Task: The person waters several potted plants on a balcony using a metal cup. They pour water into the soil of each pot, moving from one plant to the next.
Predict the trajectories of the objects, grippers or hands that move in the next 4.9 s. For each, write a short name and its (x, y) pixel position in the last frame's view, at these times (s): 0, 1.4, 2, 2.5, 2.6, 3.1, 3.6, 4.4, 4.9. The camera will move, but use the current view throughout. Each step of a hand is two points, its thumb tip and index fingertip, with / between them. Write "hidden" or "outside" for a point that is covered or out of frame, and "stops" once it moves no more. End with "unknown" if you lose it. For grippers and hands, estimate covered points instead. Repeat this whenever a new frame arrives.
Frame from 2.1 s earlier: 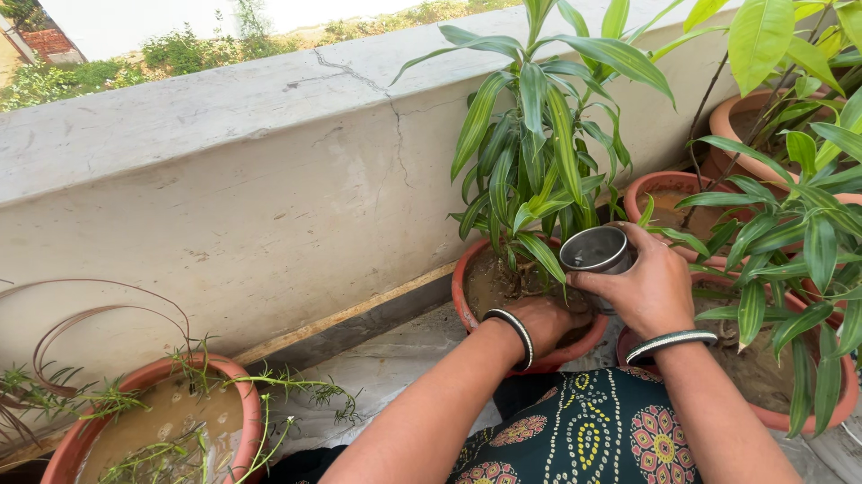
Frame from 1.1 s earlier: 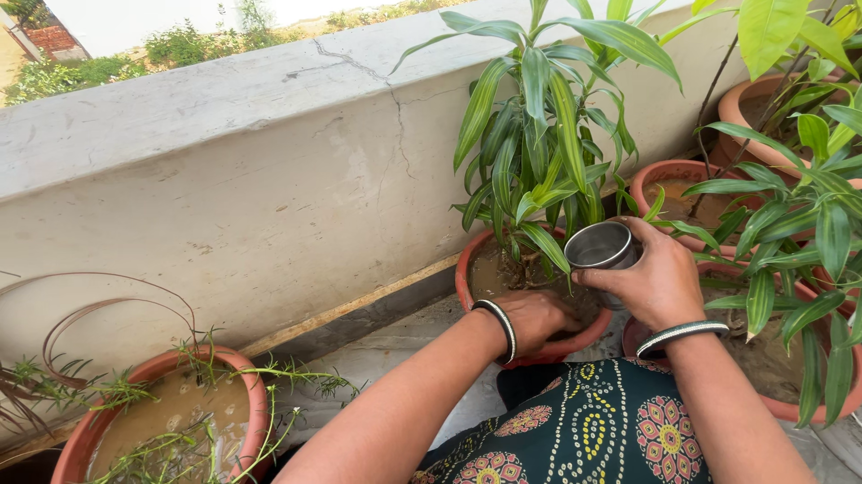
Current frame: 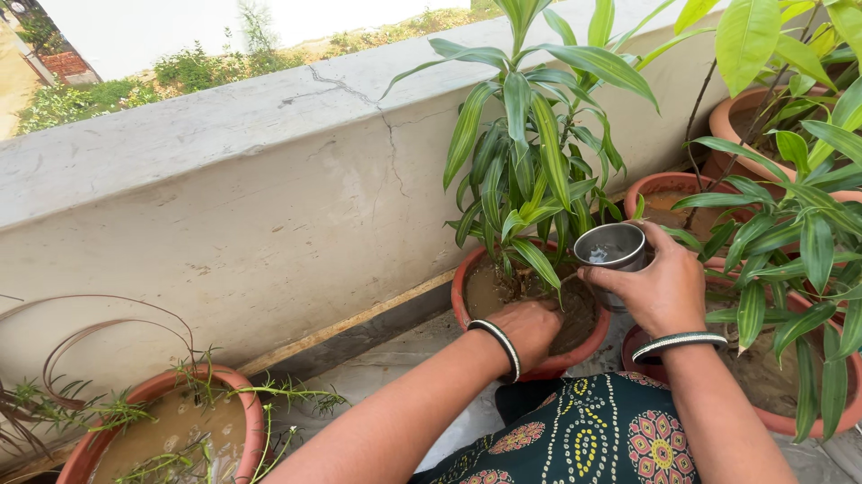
left hand: (544, 341)/(542, 336) (576, 333)/(583, 301) (592, 326)/(582, 300) (585, 322)/(588, 299) (585, 332)/(589, 315) (539, 362)/(539, 356) (502, 340)/(531, 325) (485, 304)/(489, 303) (513, 342)/(514, 326)

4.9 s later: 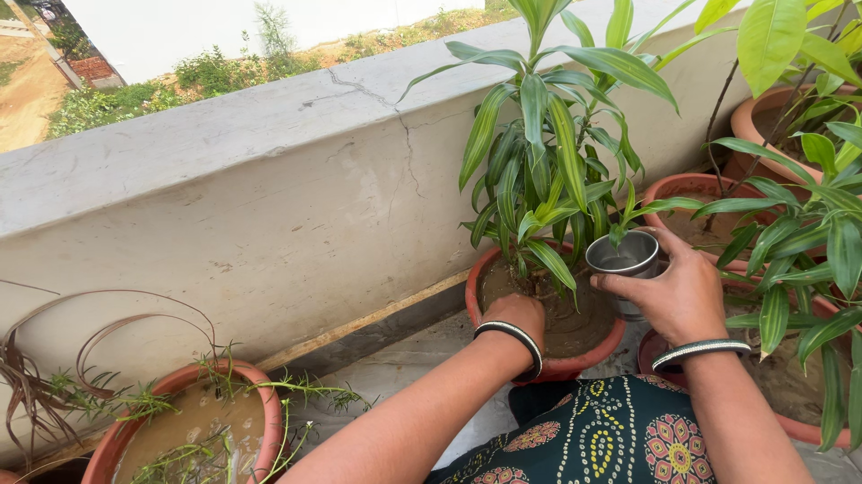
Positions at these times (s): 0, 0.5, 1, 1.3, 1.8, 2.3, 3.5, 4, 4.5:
steel cup: (624, 266) (623, 264) (625, 263) (629, 262) (636, 263) (635, 260) (604, 247) (615, 252) (613, 254)
left hand: (524, 342)/(525, 326) (551, 328)/(550, 317) (591, 338)/(588, 325) (592, 326)/(590, 314) (599, 296)/(596, 279) (599, 316)/(602, 279) (557, 271)/(554, 265) (561, 282)/(565, 276) (555, 288)/(558, 282)
right hand: (600, 285)/(636, 238) (599, 285)/(636, 238) (598, 280)/(640, 231) (602, 279)/(647, 224) (608, 279)/(650, 221) (606, 274)/(648, 226) (585, 278)/(612, 212) (589, 277)/(626, 223) (588, 280)/(628, 225)

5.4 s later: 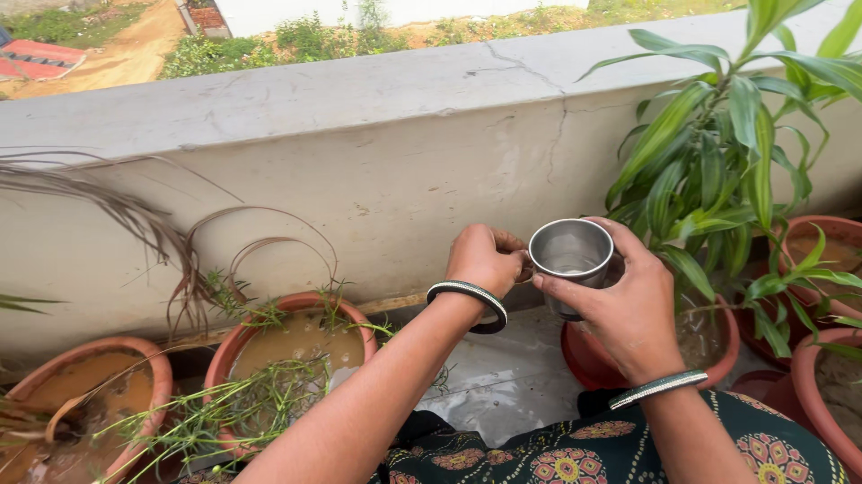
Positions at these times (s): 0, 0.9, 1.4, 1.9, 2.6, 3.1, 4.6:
steel cup: (572, 261) (333, 291) (307, 303) (199, 312) (129, 354) (161, 356) (131, 322)
left hand: (523, 256)/(525, 253) (297, 330)/(298, 325) (287, 334)/(297, 323) (187, 353)/(193, 344) (180, 398)/(146, 397) (172, 397)/(169, 402) (176, 423)/(153, 412)
right hand: (540, 281)/(575, 233) (311, 323)/(335, 260) (286, 335)/(306, 269) (177, 347)/(192, 279) (117, 391)/(123, 340) (152, 392)/(152, 336) (125, 356)/(127, 305)

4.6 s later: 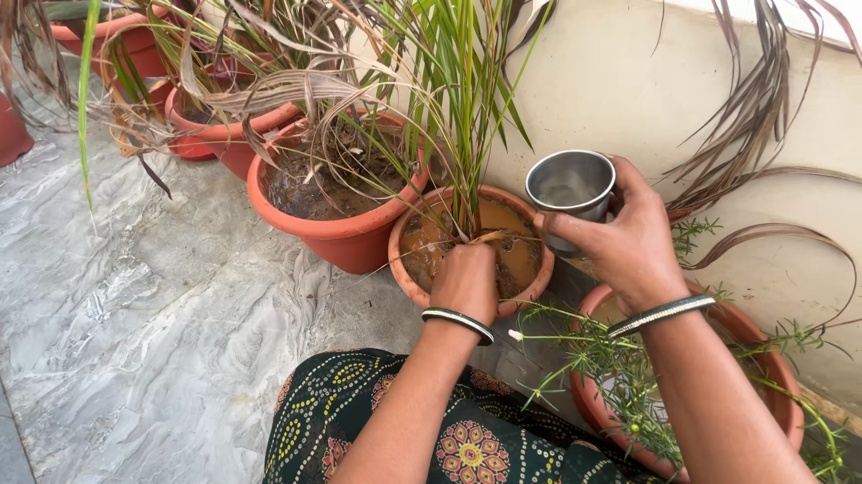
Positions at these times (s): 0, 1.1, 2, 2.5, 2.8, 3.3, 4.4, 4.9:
steel cup: (571, 194) (563, 244) (553, 250) (558, 251) (553, 253) (560, 250) (564, 249) (571, 251)
left hand: (500, 299)/(488, 274) (530, 286)/(492, 275) (484, 273)/(472, 260) (501, 282)/(477, 267) (513, 289)/(479, 257) (505, 272)/(500, 264) (534, 291)/(488, 283) (492, 260)/(508, 249)
right hand: (549, 222)/(572, 175) (537, 269)/(565, 218) (530, 282)/(562, 228) (532, 280)/(565, 229) (531, 284)/(563, 228) (533, 280)/(568, 227) (539, 278)/(573, 229) (545, 278)/(579, 228)

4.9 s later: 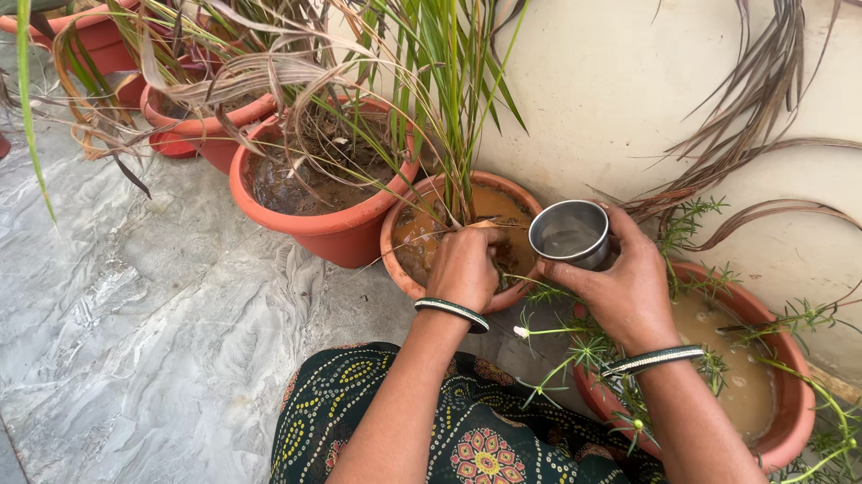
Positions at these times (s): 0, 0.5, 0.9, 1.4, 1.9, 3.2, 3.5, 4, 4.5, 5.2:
left hand: (489, 249)/(506, 238) (523, 284)/(510, 265) (497, 276)/(506, 269) (523, 273)/(519, 258) (522, 292)/(527, 269) (519, 293)/(526, 267) (523, 288)/(509, 269) (532, 286)/(530, 258) (526, 289)/(498, 272) (508, 275)/(501, 256)

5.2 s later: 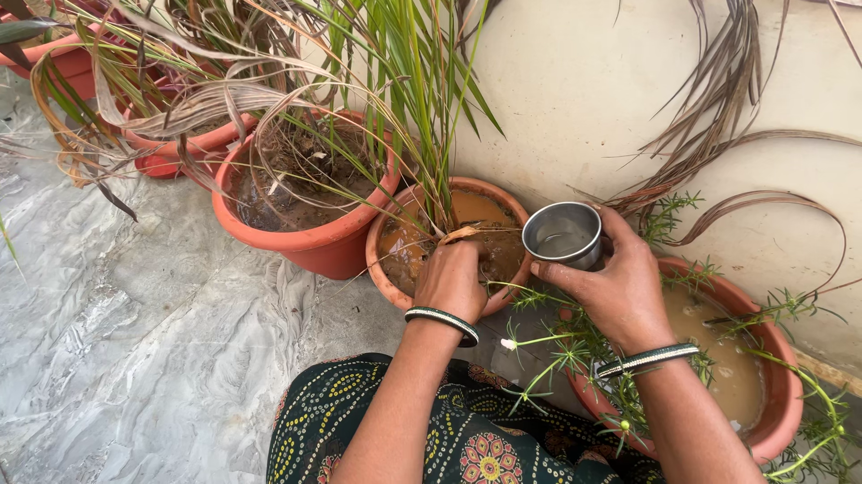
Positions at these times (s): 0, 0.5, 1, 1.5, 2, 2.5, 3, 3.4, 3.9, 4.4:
left hand: (492, 279)/(484, 261) (490, 273)/(491, 254) (486, 259)/(490, 246) (515, 286)/(496, 275) (475, 259)/(489, 243) (477, 260)/(490, 243) (474, 264)/(494, 236) (479, 260)/(502, 238) (474, 259)/(496, 230) (507, 286)/(472, 261)

